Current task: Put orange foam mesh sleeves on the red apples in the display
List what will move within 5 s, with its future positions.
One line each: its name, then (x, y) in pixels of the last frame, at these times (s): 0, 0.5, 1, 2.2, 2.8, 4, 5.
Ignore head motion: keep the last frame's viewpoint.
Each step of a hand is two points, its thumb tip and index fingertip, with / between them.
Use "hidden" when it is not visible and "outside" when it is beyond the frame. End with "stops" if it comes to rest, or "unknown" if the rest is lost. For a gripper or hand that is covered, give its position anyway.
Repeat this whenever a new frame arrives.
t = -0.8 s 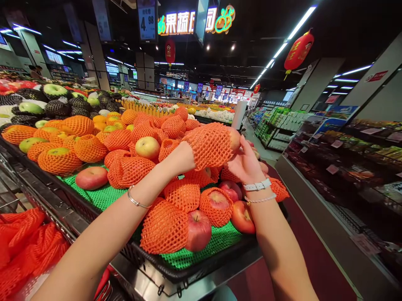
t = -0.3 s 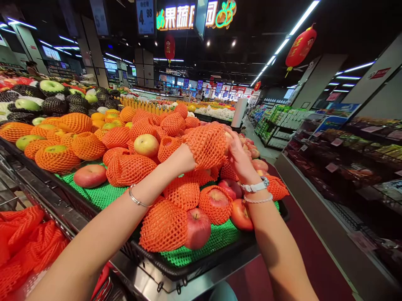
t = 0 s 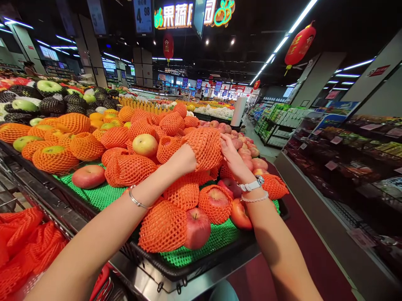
orange foam mesh sleeve: (205, 148) (202, 146) (208, 143) (225, 138) (221, 135) (218, 144) (220, 126)
red apple: (209, 147) (206, 145) (211, 143) (220, 136) (221, 136) (218, 144) (219, 126)
left hand: (212, 158)/(222, 147) (209, 159)/(210, 156) (211, 153)/(208, 150) (202, 121)/(204, 121) (231, 151)/(212, 116) (227, 156)/(213, 127) (196, 115)/(207, 126)
right hand: (223, 140)/(213, 133) (214, 147)/(219, 147) (228, 140)/(231, 135) (212, 150)/(232, 120) (221, 153)/(226, 125) (263, 133)/(233, 119) (227, 126)/(230, 114)

